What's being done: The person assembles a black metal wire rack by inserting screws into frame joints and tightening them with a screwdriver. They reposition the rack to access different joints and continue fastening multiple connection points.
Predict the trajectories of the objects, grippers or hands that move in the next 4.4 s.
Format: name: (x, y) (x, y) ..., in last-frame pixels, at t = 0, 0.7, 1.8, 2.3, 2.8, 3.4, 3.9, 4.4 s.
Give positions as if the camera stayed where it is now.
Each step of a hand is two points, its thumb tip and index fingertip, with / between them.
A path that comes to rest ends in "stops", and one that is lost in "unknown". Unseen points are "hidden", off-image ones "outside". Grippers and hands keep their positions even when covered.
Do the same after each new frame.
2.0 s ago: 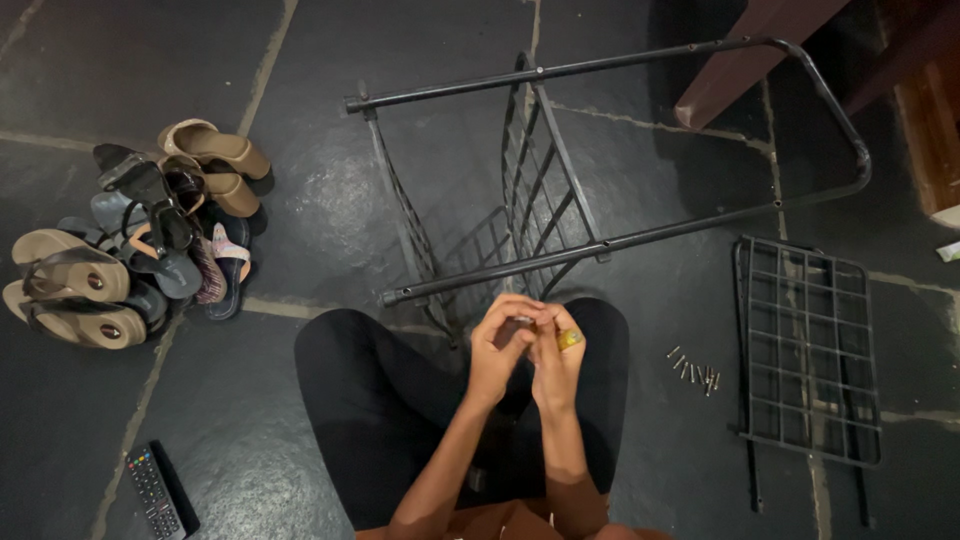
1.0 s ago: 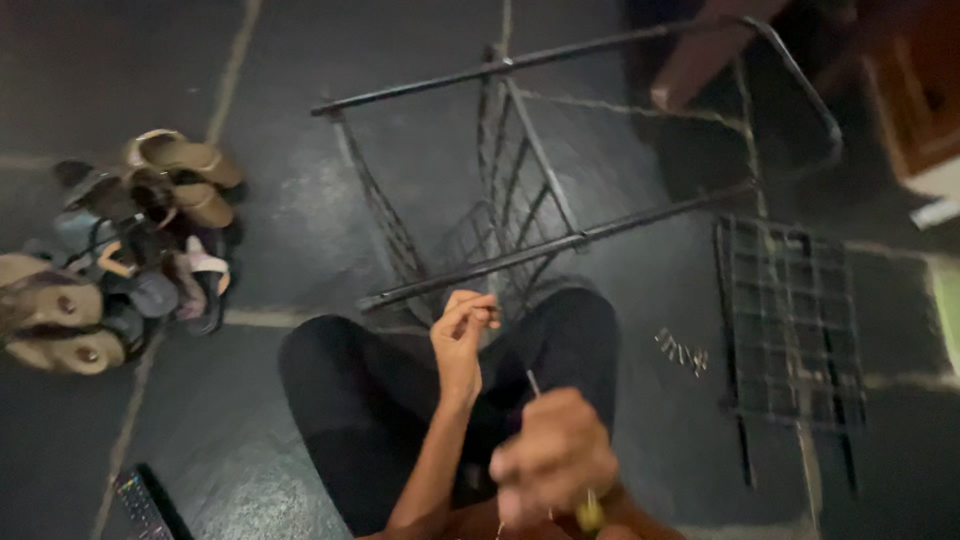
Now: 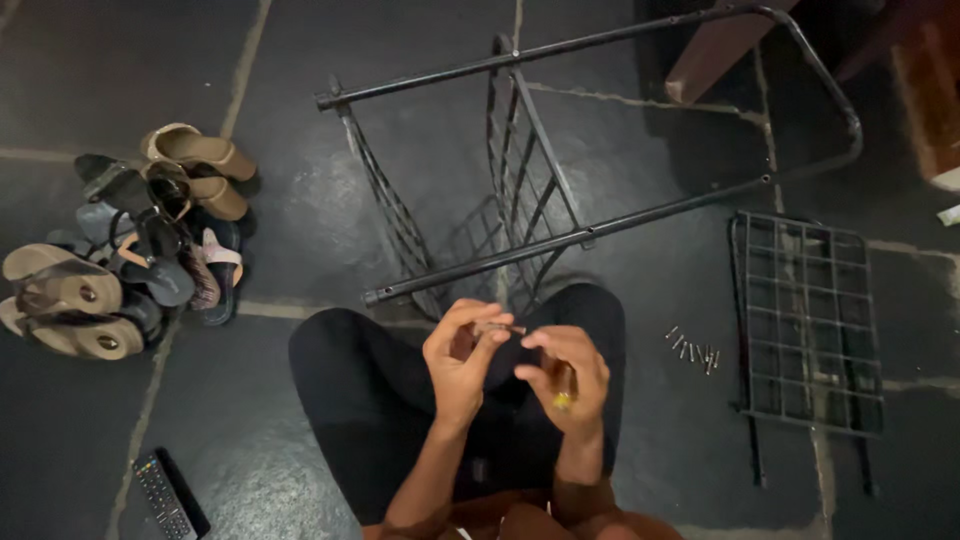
yellow-handled screwdriver: (562, 396) (555, 352) (546, 346) (535, 348) (532, 343) (530, 338) (533, 334) (538, 331)
small metal screw: (507, 328) (505, 319) (498, 312) (491, 310) (485, 306) (485, 305) (488, 305) (495, 302)
left hand: (502, 330)/(495, 312) (506, 321)/(503, 299) (502, 318)/(508, 310) (494, 314)/(502, 310) (481, 308)/(487, 303) (486, 308)/(494, 305) stops
right hand: (517, 370)/(544, 342) (523, 323)/(509, 318) (515, 319)/(512, 314) (502, 315)/(503, 306) (494, 317)/(498, 303) (498, 315)/(498, 307) (498, 312)/(500, 307) (503, 311)/(505, 302)

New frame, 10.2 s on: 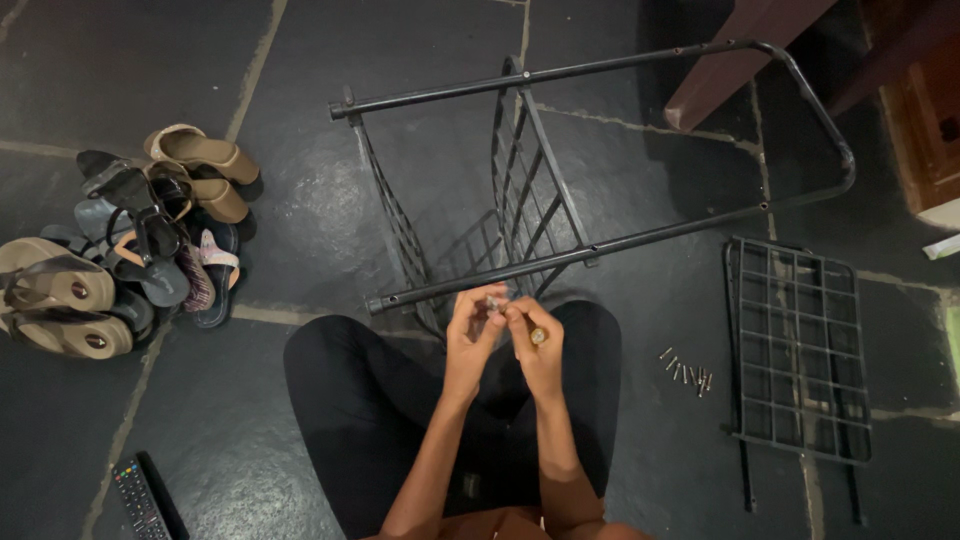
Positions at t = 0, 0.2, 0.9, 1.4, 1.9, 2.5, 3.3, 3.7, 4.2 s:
yellow-handled screwdriver: (538, 336) (537, 336) (537, 335) (536, 335) (533, 335) (577, 355) (736, 444) (751, 423) (729, 406)
small metal screw: (497, 306) (493, 309) (495, 309) (492, 307) (493, 308) (534, 319) (741, 419) (757, 406) (737, 387)
left hand: (504, 314)/(501, 297) (506, 314)/(499, 304) (506, 313)/(500, 305) (502, 313)/(498, 300) (498, 314)/(498, 307) (495, 313)/(496, 297) (462, 311)/(466, 304) stops
right hand: (505, 304)/(497, 310) (502, 305)/(498, 311) (504, 306)/(500, 314) (505, 308)/(501, 314) (502, 306)/(499, 316) (537, 330)/(539, 321) (735, 408)/(749, 416) (759, 392)/(767, 396) (743, 384)/(746, 379)

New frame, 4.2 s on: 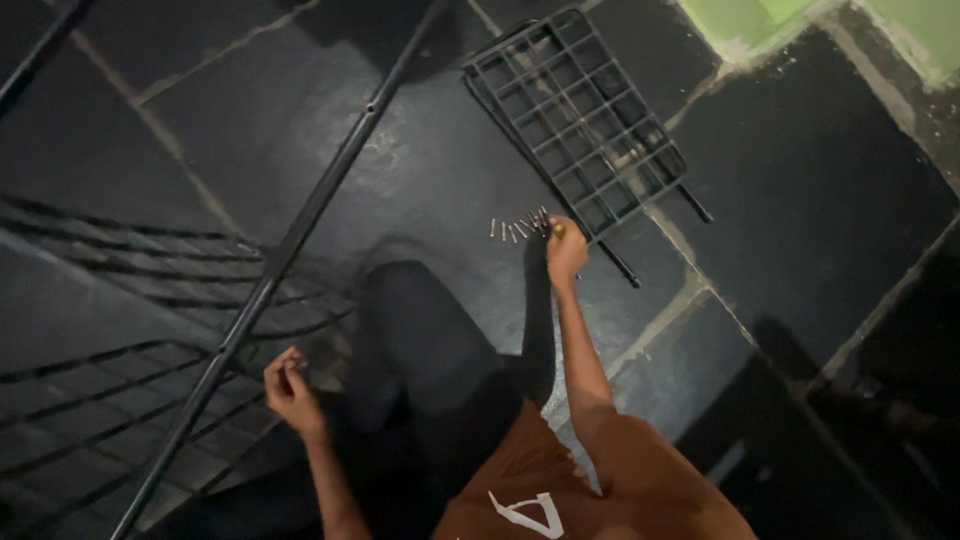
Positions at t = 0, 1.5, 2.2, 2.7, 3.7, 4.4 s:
black metal wire rack: (165, 262) (140, 222) (116, 196) (27, 208) outside outside
yellow-handled screwdriver: (558, 231) (263, 378) (275, 284) (185, 142) (29, 60) outside
small metal screw: (545, 220) (365, 346) stops
left hand: (288, 357)/(290, 349) (37, 320)/(12, 303) outside/(17, 347) outside/(44, 384) (221, 395)/(223, 394) (171, 386)/(119, 409)
right hand: (554, 204)/(554, 197) (205, 348)/(184, 323) (215, 259)/(221, 242) (130, 140)/(109, 125) (2, 87)/outside outside

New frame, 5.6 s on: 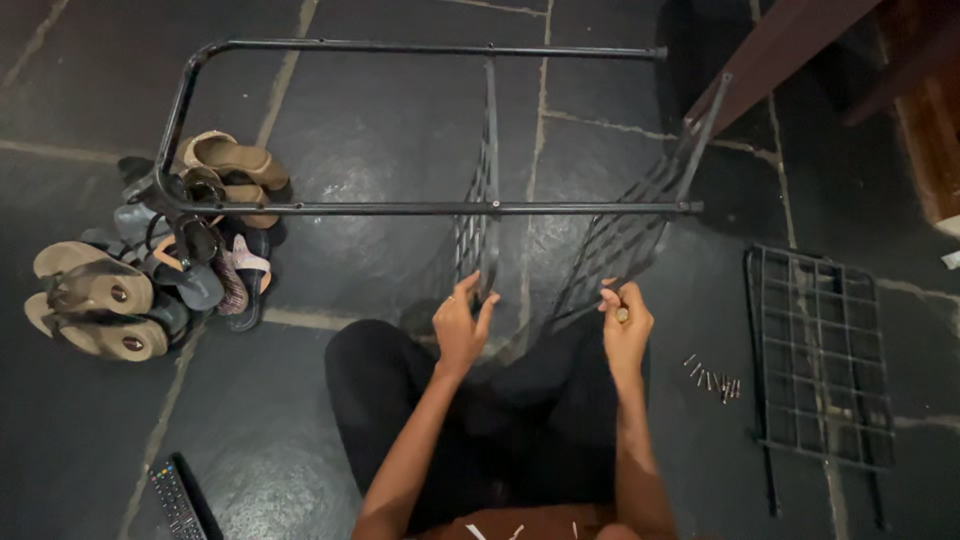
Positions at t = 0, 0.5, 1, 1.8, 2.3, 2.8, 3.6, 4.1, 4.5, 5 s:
black metal wire rack: (480, 183) (491, 184) (491, 184) (497, 212) (486, 216) stops
yellow-handled screwdriver: (621, 314) (659, 313) (720, 300) (675, 277) (644, 256) (606, 230) (589, 223) (579, 214) stops
left hand: (495, 296)/(474, 274) (464, 276)/(452, 255) (495, 244)/(505, 228) (536, 272)/(552, 287) (532, 269)/(536, 265) (533, 270)/(534, 271) (538, 273)/(539, 270) stops
right hand: (607, 284)/(609, 289) (652, 315)/(680, 292) (738, 301)/(753, 288) (698, 280)/(712, 263) (656, 259)/(679, 244) (613, 226)/(634, 200) (590, 218)/(598, 187) (585, 191)/(611, 167) (612, 180)/(627, 162) (587, 183)/(624, 165)

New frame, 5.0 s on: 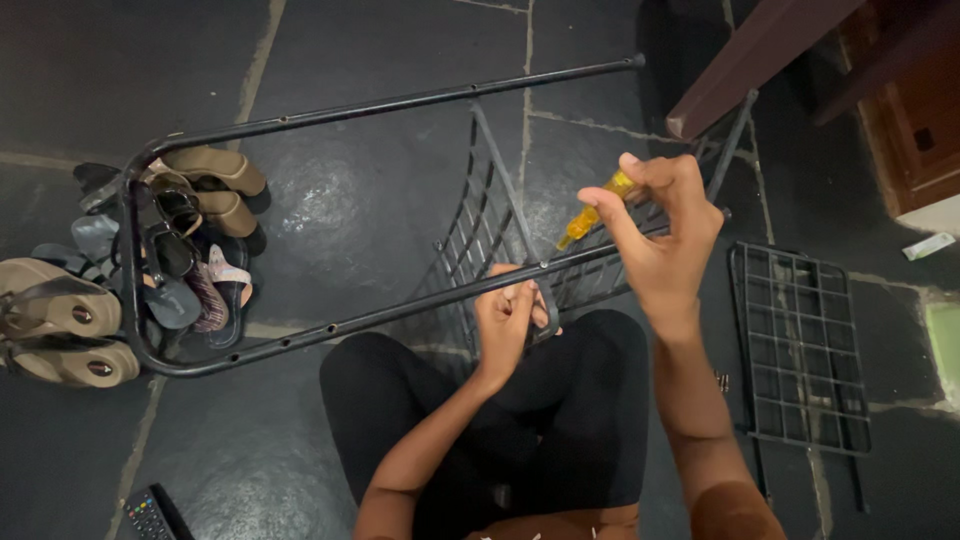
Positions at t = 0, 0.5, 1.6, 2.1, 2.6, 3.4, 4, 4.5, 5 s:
right hand: (590, 189)/(629, 171) (587, 209)/(606, 188) (592, 238)/(596, 205) (609, 199)/(588, 198) (614, 194)/(610, 175) (608, 197)/(604, 181) (606, 195)/(601, 177) (607, 198)/(599, 181) (602, 197)/(598, 187)

